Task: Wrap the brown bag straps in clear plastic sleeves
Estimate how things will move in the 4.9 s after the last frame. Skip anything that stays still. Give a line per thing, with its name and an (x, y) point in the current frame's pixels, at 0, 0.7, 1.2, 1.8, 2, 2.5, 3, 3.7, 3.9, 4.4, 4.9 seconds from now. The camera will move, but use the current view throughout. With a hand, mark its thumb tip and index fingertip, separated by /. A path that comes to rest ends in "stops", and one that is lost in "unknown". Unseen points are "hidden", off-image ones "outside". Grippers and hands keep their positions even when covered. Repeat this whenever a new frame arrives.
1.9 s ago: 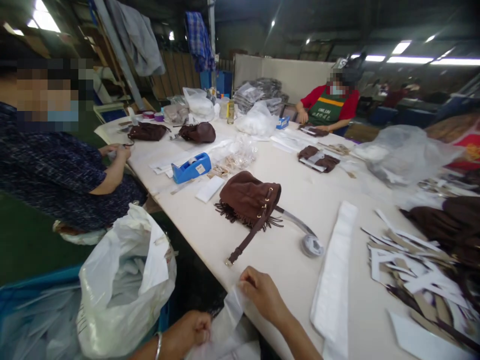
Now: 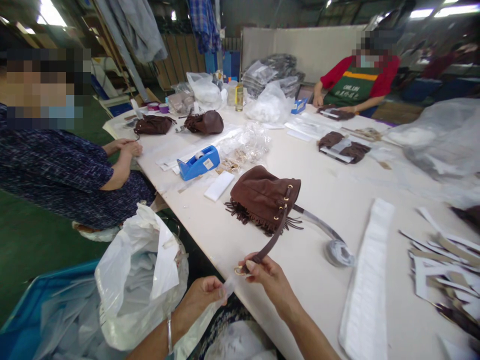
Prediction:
clear plastic sleeve: (209, 314) (212, 313) (225, 321) (244, 297) (244, 307) (250, 310) (252, 308) (267, 290) (271, 284) (268, 284) (263, 279)
left hand: (228, 289)/(225, 297) (232, 286)/(230, 294) (247, 284)/(250, 288) (255, 279)/(257, 279) (256, 278)/(262, 287) (258, 280)/(269, 286) (263, 266)/(276, 276) (276, 268)/(281, 268) (275, 266)/(280, 276) (277, 255)/(281, 267) (275, 245)/(277, 255)
right hand: (250, 263)/(246, 261) (250, 266)/(247, 265) (249, 269)/(249, 271) (263, 263)/(260, 267) (267, 263)/(263, 264) (272, 266)/(266, 267) (271, 263)/(268, 271) (275, 260)/(277, 271) (280, 244)/(280, 253) (279, 245)/(274, 253) (279, 238)/(274, 246)

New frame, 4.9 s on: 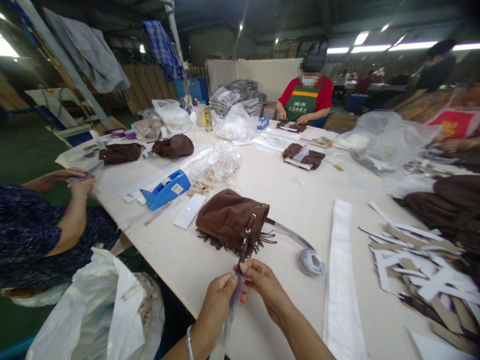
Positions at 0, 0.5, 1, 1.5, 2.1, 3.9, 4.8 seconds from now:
clear plastic sleeve: (229, 318) (228, 302) (230, 293) (228, 298) (240, 334) (255, 352) outside
brown fringed bag with straps: (231, 222) (233, 218) (235, 218) (236, 222) (234, 229) (238, 238) (238, 239)
left hand: (240, 273)/(246, 283) (240, 262)/(244, 272) (241, 257)/(244, 268) (242, 254)/(243, 261) (242, 250)/(247, 255) (261, 325)/(259, 320) outside/(266, 352)
right hand: (243, 265)/(241, 273) (250, 252)/(249, 256) (249, 246)/(247, 251) (250, 257)/(245, 255) outside/(224, 351) outside outside

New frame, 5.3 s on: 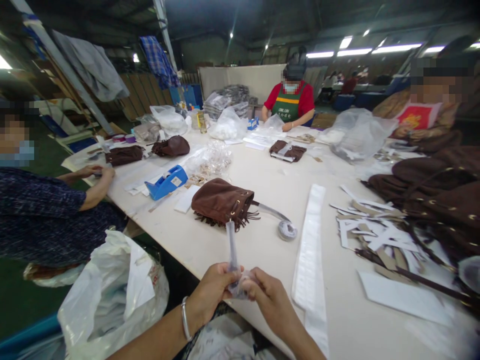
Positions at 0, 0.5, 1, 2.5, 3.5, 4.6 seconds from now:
clear plastic sleeve: (235, 274) (232, 273) (229, 271) (228, 256) (229, 253) hidden
left hand: (246, 273)/(248, 273) (242, 271)/(245, 275) (237, 274)/(241, 267) (228, 256)/(229, 262) (231, 247)/(237, 243) unknown
right hand: (245, 282)/(249, 293) (242, 271)/(236, 275) (241, 290)/(230, 274) (230, 265)/(232, 252) (236, 248)/(236, 234) unknown

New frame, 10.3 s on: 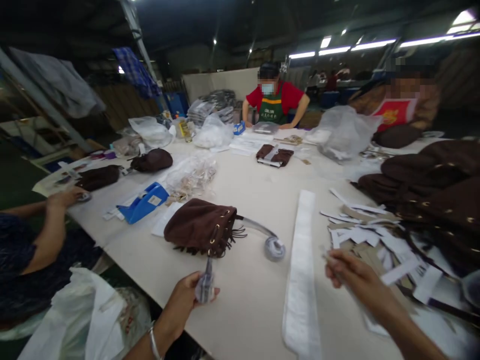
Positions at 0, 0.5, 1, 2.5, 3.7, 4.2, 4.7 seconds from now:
clear plastic sleeve: (205, 286) (202, 288) (201, 288) (197, 286) (198, 285) (197, 286) (195, 287)
thin beige tie strip: (328, 257) (220, 279) (190, 284) (211, 271) (207, 280) (198, 278) (189, 275)
left hand: (214, 282)/(213, 281) (206, 290)/(206, 276) (204, 283)/(202, 278) (204, 284)/(208, 281) (204, 286)/(205, 282) unknown
right hand: (336, 263)/(332, 263) (223, 280)/(221, 282) (198, 282)/(201, 290) (211, 281)/(210, 268) (209, 283)/(213, 281) unknown

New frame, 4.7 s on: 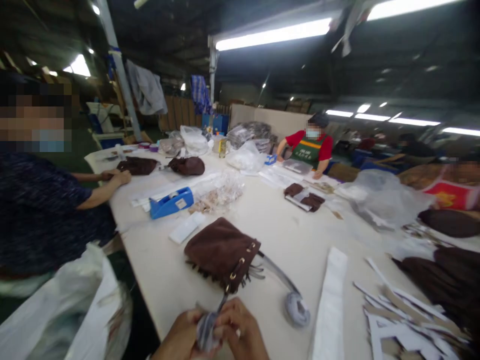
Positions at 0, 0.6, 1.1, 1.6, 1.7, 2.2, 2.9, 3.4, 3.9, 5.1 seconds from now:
clear plastic sleeve: (208, 330) (207, 332) (208, 332) (204, 339) (205, 339) (214, 337) (212, 339) (212, 340) (211, 345) (218, 353)
brown fringed bag with straps: (223, 254) (222, 253) (222, 253) (221, 253) (221, 253) (221, 253) (220, 253) (221, 256) (220, 258) (222, 268)
thin beige tie strip: (204, 311) (202, 311) (202, 313) (200, 313) (199, 321) (207, 314) (204, 310) (203, 314) (196, 320) (217, 322)
left hand: (220, 320)/(217, 327) (217, 324)/(216, 325) (223, 326)/(219, 324) (218, 324)/(217, 329) (219, 328)/(217, 329) (213, 329)/(218, 329) (215, 308)/(211, 327) (214, 314)/(209, 328) (212, 332)/(208, 331) (211, 341)/(207, 325)
right hand: (220, 321)/(218, 323) (227, 339)/(223, 342) (223, 331)/(223, 336) (219, 339)/(204, 323) (219, 338)/(206, 324) (222, 337)/(218, 330) (222, 335)/(215, 330) (213, 339)/(220, 325) (215, 341)/(220, 330) (215, 347)/(221, 325)

